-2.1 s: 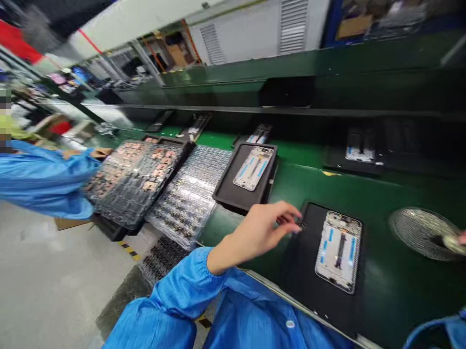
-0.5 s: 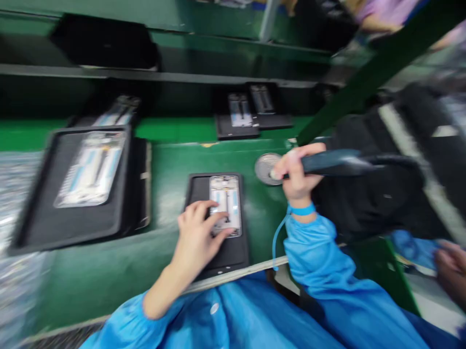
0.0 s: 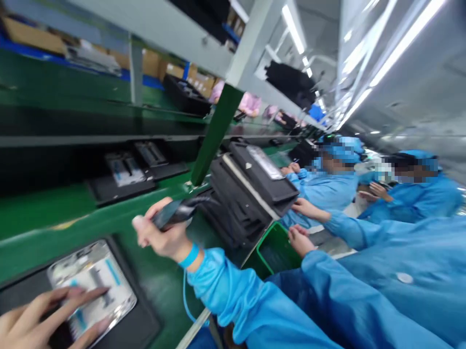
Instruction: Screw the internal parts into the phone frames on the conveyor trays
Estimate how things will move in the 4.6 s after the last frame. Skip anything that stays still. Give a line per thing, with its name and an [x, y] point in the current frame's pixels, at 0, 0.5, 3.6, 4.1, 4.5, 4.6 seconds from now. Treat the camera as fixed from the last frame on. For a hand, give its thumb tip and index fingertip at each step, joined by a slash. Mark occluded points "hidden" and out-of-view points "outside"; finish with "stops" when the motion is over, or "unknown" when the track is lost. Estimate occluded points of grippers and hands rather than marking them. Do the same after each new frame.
dark electric screwdriver: [183, 222] [156, 236] [158, 277] [167, 270] [156, 271] [154, 271]

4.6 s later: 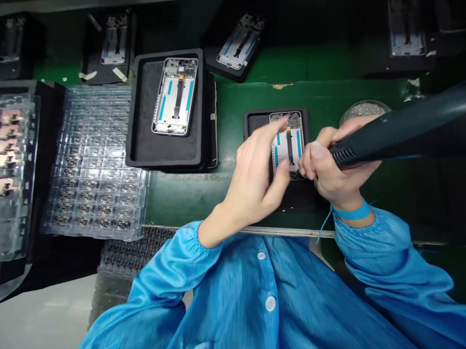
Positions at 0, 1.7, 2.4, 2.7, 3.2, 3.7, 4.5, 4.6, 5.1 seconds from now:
dark electric screwdriver: [397, 134] outside outside outside outside outside outside outside [424, 38]
black foam tray with phone frame: [278, 155] [372, 17] outside stops
black foam tray with phone frame: [402, 39] [402, 39] [421, 22] outside [285, 142] [279, 152] [283, 167] [286, 170] [286, 170]
left hand: [295, 166]/[298, 120] [304, 106]/[305, 92] [383, 71]/[387, 63] [351, 55]/[360, 38] [252, 184]/[250, 194] [258, 199]/[257, 182] [276, 137]/[281, 124] [279, 136]/[286, 123] [287, 143]/[293, 125]
right hand: [306, 150]/[326, 141] outside outside outside [455, 38]/[432, 68] [427, 43]/[411, 71] outside/[455, 56] outside/[455, 47] [341, 61]/[351, 73]

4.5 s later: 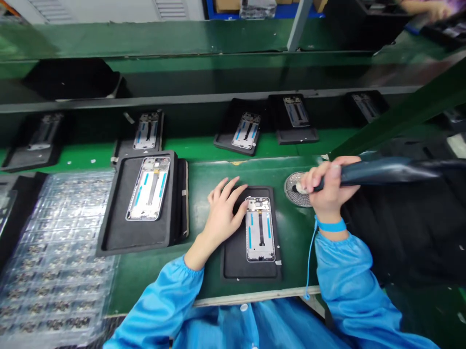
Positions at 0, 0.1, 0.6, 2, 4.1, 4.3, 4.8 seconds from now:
dark electric screwdriver: [368, 174] [362, 178] [299, 178] [300, 188] [324, 199] [348, 197] [348, 190]
left hand: [245, 203]/[248, 190] [248, 201]/[252, 189] [255, 206]/[258, 190] [259, 209]/[260, 200] [38, 250]/[25, 259] [30, 243]/[7, 263] [262, 249]/[276, 231]
right hand: [326, 167]/[329, 170] [319, 172]/[322, 173] [262, 184]/[275, 181] [263, 193]/[274, 190] [304, 188]/[326, 185] [302, 187]/[319, 185] [306, 180]/[316, 182]

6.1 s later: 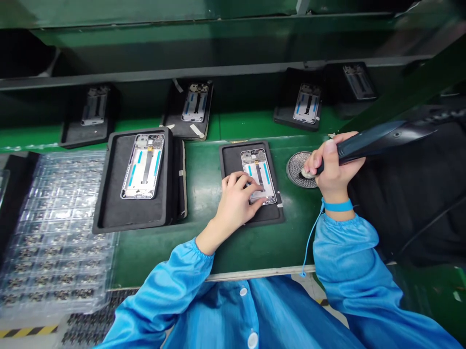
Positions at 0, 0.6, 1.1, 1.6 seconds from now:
dark electric screwdriver: [368, 142] [353, 151] [323, 178] [321, 178]
left hand: [263, 198]/[261, 191] [263, 199]/[263, 193] [263, 199]/[268, 201] [267, 202]/[272, 198]
right hand: [325, 143]/[331, 147] [312, 151]/[323, 153] [282, 187]/[290, 184] [293, 185]/[297, 183]

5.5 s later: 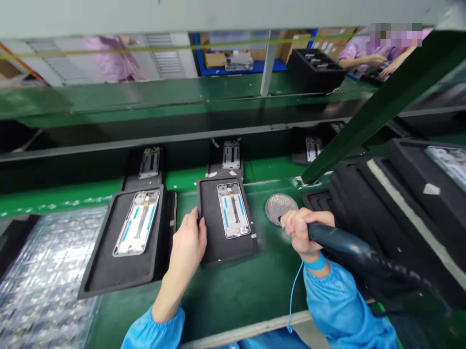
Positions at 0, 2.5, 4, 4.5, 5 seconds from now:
dark electric screwdriver: [339, 243] [287, 246] hidden [312, 272] [310, 276]
black foam tray with phone frame: [227, 219] [304, 155] stops
taped black foam tray with phone frame: [227, 157] [251, 151] [236, 268] stops
left hand: [201, 218]/[199, 208] [239, 143]/[234, 147] [23, 312]/[2, 322] [213, 298]/[222, 292] [254, 301]/[259, 281]
right hand: [291, 224]/[300, 225] [268, 218]/[276, 230] unknown

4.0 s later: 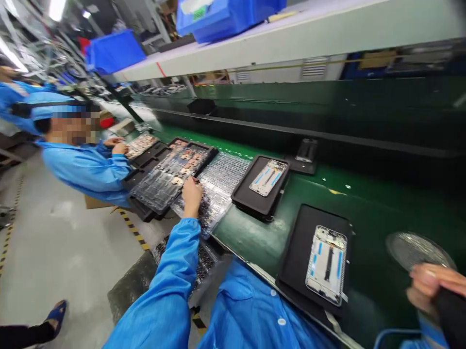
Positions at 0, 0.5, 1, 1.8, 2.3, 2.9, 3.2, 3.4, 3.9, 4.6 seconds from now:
dark electric screwdriver: hidden [451, 325] [449, 322] [451, 324] outside outside outside outside outside [452, 252]
taped black foam tray with phone frame: [317, 258] [317, 258] [317, 258] [317, 258] [317, 258] [325, 237] [334, 231] [339, 228] stops
left hand: [204, 183]/[198, 182] [302, 248]/[309, 251] [326, 287]/[339, 279] [326, 285]/[338, 269] [320, 286]/[324, 254] [324, 255]/[332, 229] [337, 253]/[338, 226] [343, 251]/[343, 224] [339, 247]/[344, 223] [340, 249]/[346, 227]

